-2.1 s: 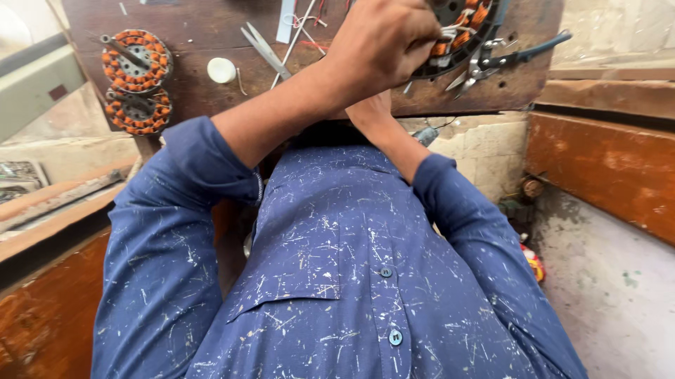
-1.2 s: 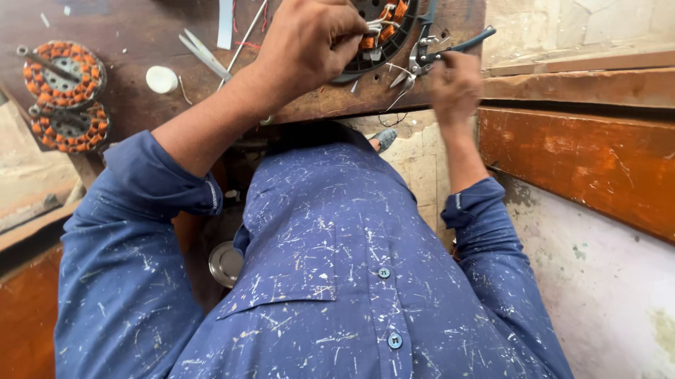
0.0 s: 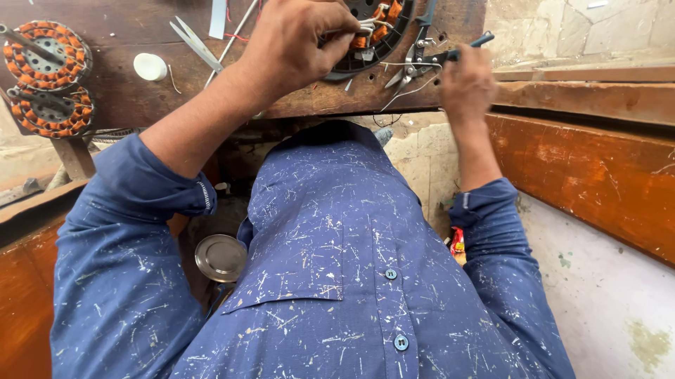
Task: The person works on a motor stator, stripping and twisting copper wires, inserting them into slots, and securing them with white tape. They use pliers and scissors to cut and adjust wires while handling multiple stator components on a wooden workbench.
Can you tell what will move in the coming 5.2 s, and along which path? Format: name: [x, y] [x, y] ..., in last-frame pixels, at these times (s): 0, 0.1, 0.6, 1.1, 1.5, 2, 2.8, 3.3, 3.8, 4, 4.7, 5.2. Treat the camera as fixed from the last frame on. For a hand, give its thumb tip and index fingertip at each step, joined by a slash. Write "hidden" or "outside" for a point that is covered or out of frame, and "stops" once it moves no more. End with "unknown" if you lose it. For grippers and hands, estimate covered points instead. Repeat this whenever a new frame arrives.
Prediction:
copper-wound stator with sleeved leads: [369, 13] [370, 12] [368, 7] [369, 6] [370, 5] [357, 10] outside outside outside stops
white tying string: [409, 64] [402, 62] [399, 62] [404, 64] [402, 64] [421, 85] [384, 42] [399, 58] [395, 60] stops
left hand: [345, 35]/[352, 28] [346, 34]/[351, 29] [343, 37]/[348, 30] [343, 39]/[348, 32] [347, 40]/[355, 30] [353, 43]/[350, 35] [371, 31]/[377, 19] [360, 41]/[365, 30] [356, 39]/[359, 33] stops
right hand: [450, 62]/[453, 57] [419, 61]/[417, 54] [410, 52]/[413, 47] [426, 44]/[431, 44] [403, 56]/[405, 56] [439, 72]/[444, 68] [388, 58]/[392, 46] [402, 75]/[407, 69] [398, 77]/[403, 71] stops

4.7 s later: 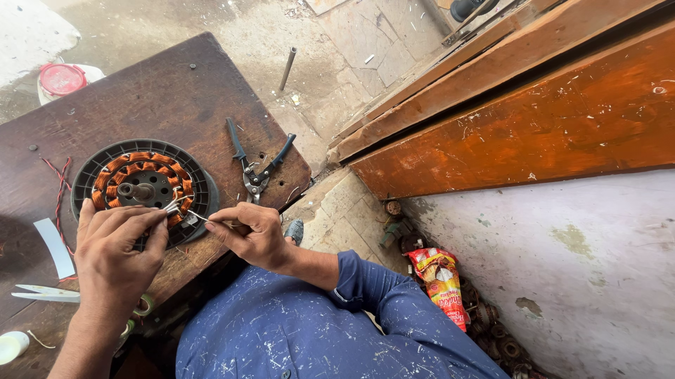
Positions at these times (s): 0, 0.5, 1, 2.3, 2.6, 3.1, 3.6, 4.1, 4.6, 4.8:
white tying string: [200, 217] [201, 217] [202, 218] [209, 221] [212, 211] [200, 217] [197, 213] [212, 208] [198, 214] [202, 207]
left hand: [163, 223]/[162, 218] [162, 222]/[161, 217] [162, 224]/[162, 217] [164, 227]/[160, 224] [174, 220]/[172, 216] [173, 217]/[172, 214] [173, 216]/[173, 212] [170, 214]/[161, 203] stops
right hand: [211, 228]/[213, 219] [212, 227]/[214, 220] [214, 228]/[215, 221] [222, 226]/[222, 219] [222, 216]/[225, 212] [206, 223]/[209, 218] [203, 219]/[205, 215] [201, 213]/[203, 197] [192, 222]/[200, 190] [203, 210]/[205, 196]

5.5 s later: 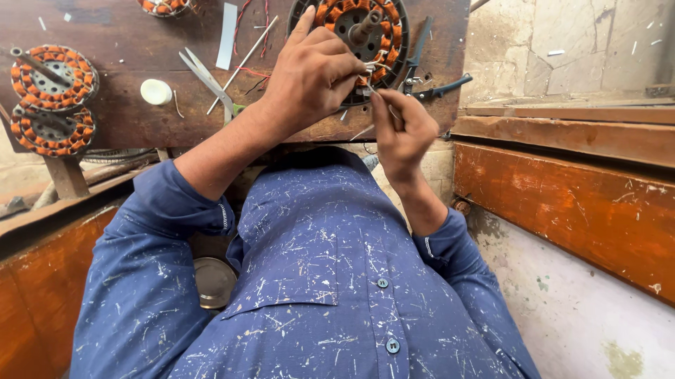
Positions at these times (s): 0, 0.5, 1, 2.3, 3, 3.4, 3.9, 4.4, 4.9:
copper-wound stator with sleeved leads: [359, 31] [363, 31] [363, 32] [356, 31] [342, 28] [344, 33] [348, 28] [342, 30] [341, 48]
white tying string: [373, 91] [374, 90] [373, 77] [370, 87] [360, 63] [356, 66] [363, 73] [366, 86] [368, 87]
left hand: [354, 77]/[358, 70] [352, 75]/[360, 69] [351, 74]/[358, 70] [372, 79]/[367, 64] [350, 65]/[347, 53] [346, 74]/[341, 53] [335, 101]/[334, 91] [344, 103]/[342, 92] [339, 83]/[334, 89]
right hand: [374, 95]/[378, 90] [374, 96]/[379, 96] [372, 85]/[376, 82] [372, 105]/[395, 55] [360, 68]/[352, 64] [360, 68]/[363, 58] [362, 79]/[372, 57] [362, 95]/[377, 74] [377, 51]/[381, 70]

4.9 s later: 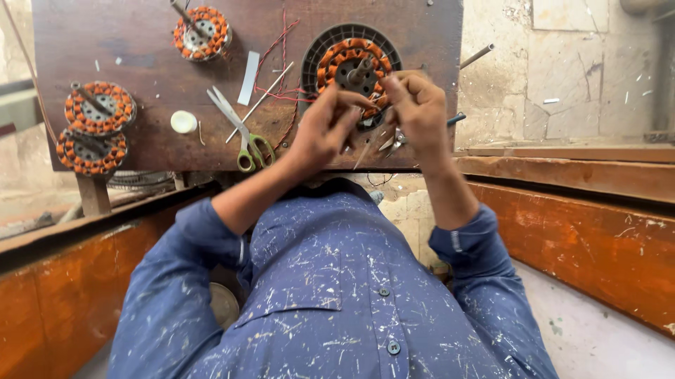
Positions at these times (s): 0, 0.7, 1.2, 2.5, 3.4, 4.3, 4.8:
copper-wound stator with sleeved leads: [354, 76] [357, 61] [357, 61] [357, 61] [370, 67] [414, 72] [414, 72]
green-handled scissors: [242, 128] [242, 128] [242, 128] [243, 110] [411, 160] [382, 115] [446, 116]
white tying string: [376, 114] [355, 110] [353, 108] [362, 116] [343, 98] [339, 103] [322, 122]
left hand: [352, 107]/[347, 112] [325, 104]/[326, 96] [347, 121]/[347, 115] [272, 176]/[270, 172] [341, 107]/[343, 79] [345, 92]/[346, 92] [329, 98]/[327, 95]
right hand: [385, 80]/[388, 96] [344, 149]/[352, 142] [345, 139]/[350, 138] [255, 144]/[250, 104] [432, 195]/[388, 161] [420, 133]/[347, 122] [407, 160]/[411, 108]

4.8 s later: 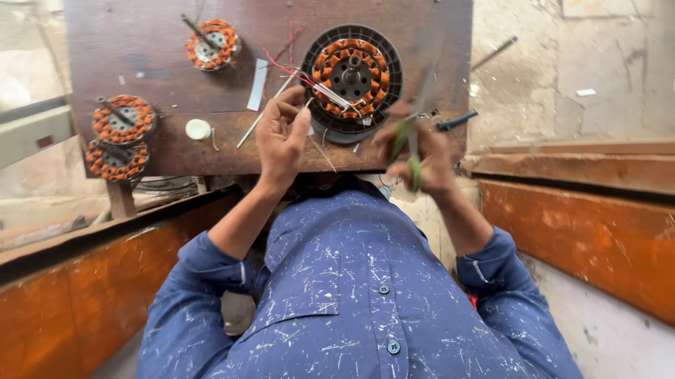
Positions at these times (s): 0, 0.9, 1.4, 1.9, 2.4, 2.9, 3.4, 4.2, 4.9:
copper-wound stator with sleeved leads: [351, 78] [351, 78] [365, 90] [362, 80] [361, 80] [366, 84] [368, 84] [362, 68] [352, 76]
white tying string: [312, 132] [360, 165] [383, 139] [365, 146] [367, 126] [368, 120] [367, 121] [366, 130] [360, 113]
left hand: [306, 109]/[304, 106] [335, 166]/[333, 165] [376, 79]/[381, 62] [357, 142]/[369, 129] [345, 109]/[344, 87] [351, 120]/[347, 113] [349, 105]/[338, 107] [355, 106]/[354, 99] [338, 97]/[341, 80]
right hand: [385, 167]/[389, 114] [368, 168]/[370, 167] [383, 149]/[385, 150] [364, 143]/[370, 139] [367, 135]/[371, 136] [367, 122]/[371, 125] [354, 119]/[362, 119] [357, 96]/[346, 79] [361, 103]/[361, 93]

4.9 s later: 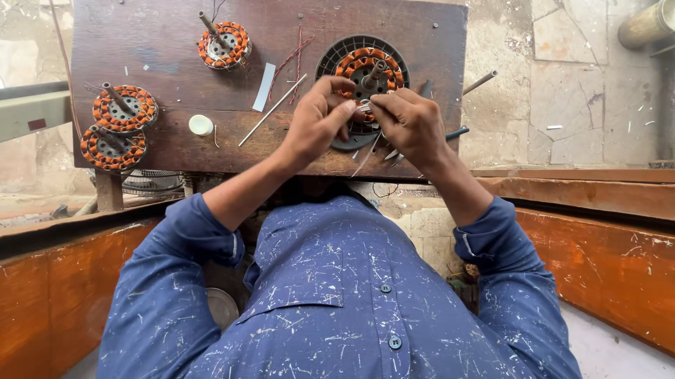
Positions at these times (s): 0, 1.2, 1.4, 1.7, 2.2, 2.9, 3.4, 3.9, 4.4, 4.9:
copper-wound stator with sleeved leads: [369, 80] [361, 83] [358, 78] [364, 76] [358, 84] [362, 69] [352, 78] [357, 82] stops
green-handled scissors: [419, 127] [419, 127] [419, 127] [419, 127] [419, 127] [404, 125] [397, 125] [428, 108] [385, 176] [366, 120]
white tying string: [371, 118] [373, 130] [371, 128] [371, 118] [355, 124] [368, 134] [347, 134] [347, 134] [347, 134] [346, 116]
left hand: [352, 100]/[354, 85] [356, 97]/[357, 97] [350, 96]/[350, 94] [338, 104]/[337, 96] [355, 133]/[356, 122] [351, 88]/[349, 87] [326, 123]/[319, 115] [353, 130]/[329, 94] [328, 105]/[320, 102] [334, 111]/[330, 114]
right hand: [373, 108]/[374, 98] [392, 79]/[386, 104] [365, 114]/[377, 119] [367, 140]/[378, 136] [359, 140]/[358, 150] [370, 134]/[372, 123] [408, 125]/[406, 113] [417, 117]/[415, 108] [421, 198]/[362, 193] [398, 142]/[330, 145]

